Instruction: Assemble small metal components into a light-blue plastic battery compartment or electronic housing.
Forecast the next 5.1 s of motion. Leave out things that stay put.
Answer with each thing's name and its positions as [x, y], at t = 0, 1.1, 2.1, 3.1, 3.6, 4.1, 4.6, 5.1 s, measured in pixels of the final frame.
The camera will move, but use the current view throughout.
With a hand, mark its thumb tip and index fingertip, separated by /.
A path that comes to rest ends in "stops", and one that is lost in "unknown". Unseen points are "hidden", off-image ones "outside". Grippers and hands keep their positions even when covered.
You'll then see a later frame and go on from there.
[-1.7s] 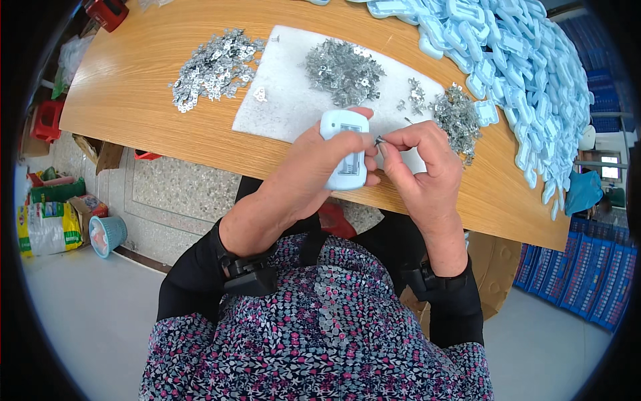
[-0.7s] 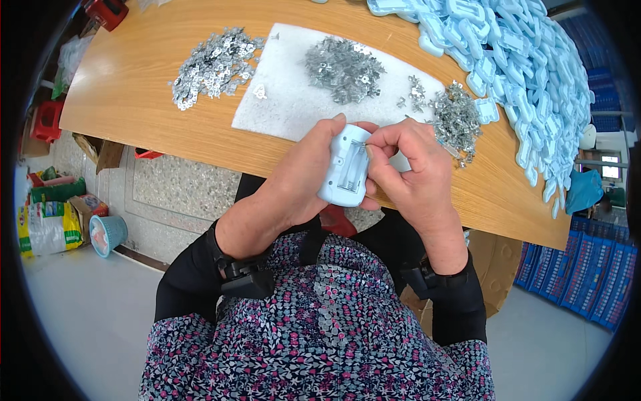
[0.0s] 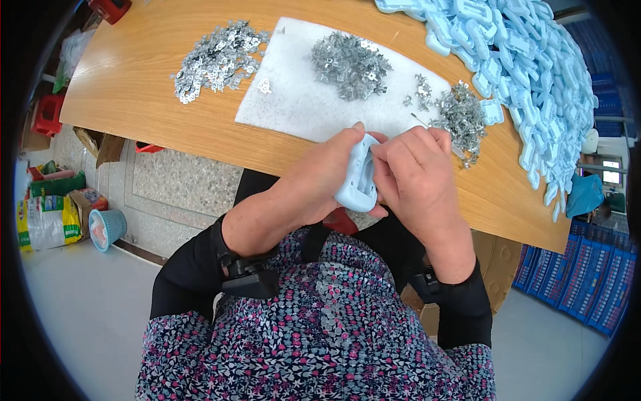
light-blue plastic battery housing: [360, 173] [349, 153] [220, 146] [253, 131] [287, 144] [309, 147] [335, 162] [315, 151]
small metal battery contact: hidden hidden [271, 87] [278, 113] [291, 116] hidden hidden hidden
left hand: [356, 123]/[387, 144] [356, 117]/[391, 138] [204, 113]/[234, 101] [258, 111]/[275, 91] [265, 100]/[310, 103] [290, 100]/[332, 108] [329, 139]/[342, 119] [317, 110]/[352, 123]
right hand: [382, 167]/[379, 150] [393, 149]/[384, 133] [281, 91]/[291, 92] [283, 114]/[288, 111] [308, 125]/[306, 114] [338, 142]/[329, 115] [354, 132]/[353, 113] [352, 132]/[347, 109]

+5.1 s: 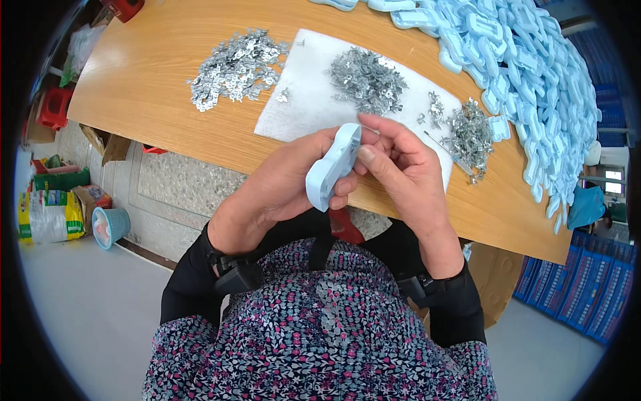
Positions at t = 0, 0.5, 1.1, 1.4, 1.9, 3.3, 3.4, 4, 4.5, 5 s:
light-blue plastic battery housing: [335, 166] [351, 190] [481, 266] hidden hidden hidden hidden hidden hidden hidden
left hand: [338, 127]/[370, 140] [361, 152]/[400, 165] [391, 227]/[403, 220] [368, 234]/[372, 230] [312, 235]/[326, 226] [297, 211]/[300, 197] [277, 214]/[282, 195] [170, 93]/[174, 78] [207, 96]/[182, 59] [219, 100]/[190, 55]
right hand: [371, 150]/[365, 126] [399, 166]/[390, 146] [493, 272]/[489, 264] [451, 281]/[452, 281] [435, 222]/[436, 217] [456, 249]/[448, 259] [463, 255]/[454, 263] [494, 199]/[483, 198] [476, 189]/[466, 187] [470, 189]/[461, 187]

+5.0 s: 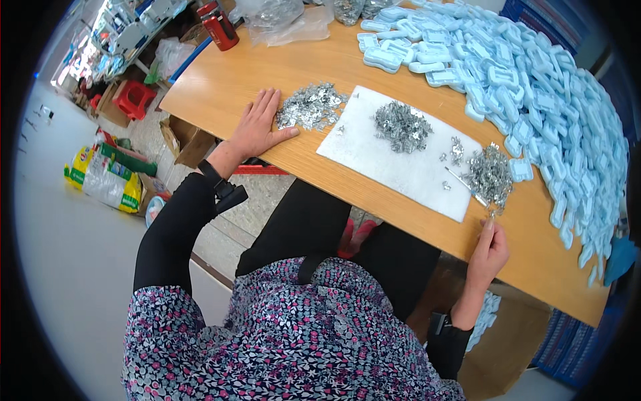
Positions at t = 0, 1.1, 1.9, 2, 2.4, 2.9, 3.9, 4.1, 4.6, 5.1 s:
pile of flat metal plates: [311, 106] [325, 109] [319, 112] [318, 110] [310, 107] [299, 105] [321, 107] [319, 108] [317, 103] [319, 99]
left hand: [294, 130]/[277, 92] [333, 111]/[337, 104] [330, 118]/[342, 110] [331, 120]/[340, 113] [332, 107]/[338, 96] [346, 128]/[348, 118] [330, 113]/[337, 95] [330, 115]/[341, 102] [323, 127]/[320, 84] [328, 104]/[322, 82]
right hand: [489, 224]/[482, 225] [492, 236]/[484, 240] [493, 232]/[486, 237] [494, 231]/[486, 235] [495, 225]/[488, 229] [490, 222]/[489, 221] [491, 234]/[485, 236] [490, 232]/[484, 234] unknown

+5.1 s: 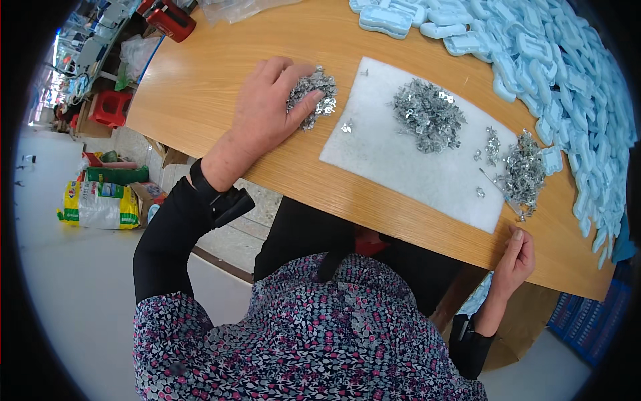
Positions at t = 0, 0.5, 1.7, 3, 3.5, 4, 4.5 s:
handful of flat metal plates: hidden [309, 85] [366, 127] [372, 122] [367, 131] stops
left hand: [320, 94]/[308, 64] [318, 78]/[303, 77] [362, 105]/[362, 99] [378, 128]/[375, 120] [364, 141]/[364, 133] [362, 111]/[365, 105] [366, 73]/[358, 67]

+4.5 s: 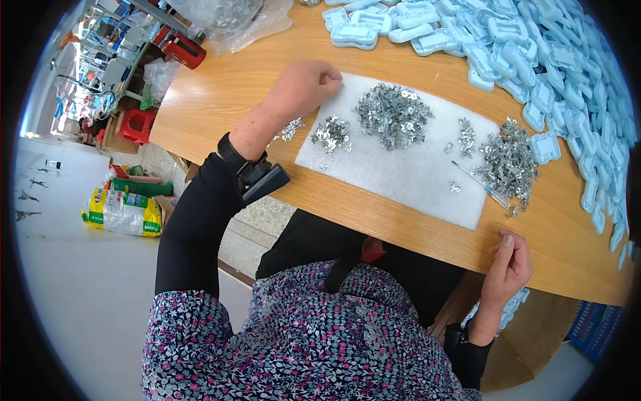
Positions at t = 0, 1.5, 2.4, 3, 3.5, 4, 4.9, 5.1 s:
light-blue plastic battery housing: [545, 147] [545, 147] [545, 147] [545, 147] [545, 147] [545, 153] [546, 163] [547, 163]
pile of metal spring contacts: [508, 163] [508, 163] [505, 159] [508, 158] [491, 159] [504, 160] stops
left hand: [339, 86]/[335, 82] [320, 152]/[317, 146] [332, 168]/[328, 165] [330, 171]/[326, 169] [326, 170]/[322, 169] [326, 168]/[322, 168] [322, 166]/[317, 166] [318, 166]/[313, 167]
right hand: [508, 237]/[501, 236] [514, 228]/[508, 225] [473, 139]/[474, 124] [510, 180]/[522, 146] [486, 142]/[486, 130] [536, 137]/[523, 131] [554, 153]/[546, 136] [553, 179]/[551, 151]

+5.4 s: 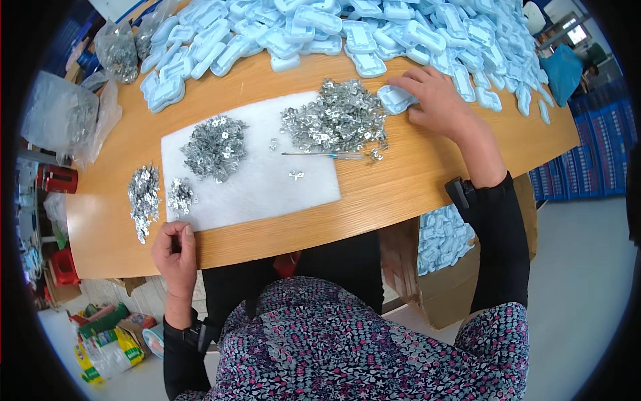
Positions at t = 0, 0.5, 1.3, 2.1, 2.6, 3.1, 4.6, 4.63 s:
light-blue plastic battery housing: [398, 97] [433, 102] [430, 74] [227, 181] [230, 211] [227, 211] [222, 216] [222, 215]
left hand: [187, 226]/[185, 229] [207, 216]/[202, 217] [206, 227]/[202, 228] [182, 228]/[178, 219] [187, 212]/[211, 189] [194, 201]/[224, 169] [223, 218]/[224, 182] [226, 219]/[225, 182]
right hand: [417, 108]/[394, 81] [450, 120]/[433, 87] [433, 84]/[434, 72] [225, 201]/[226, 181] [241, 230]/[237, 215] [251, 240]/[246, 237] [258, 218]/[253, 210] [259, 218]/[254, 210]

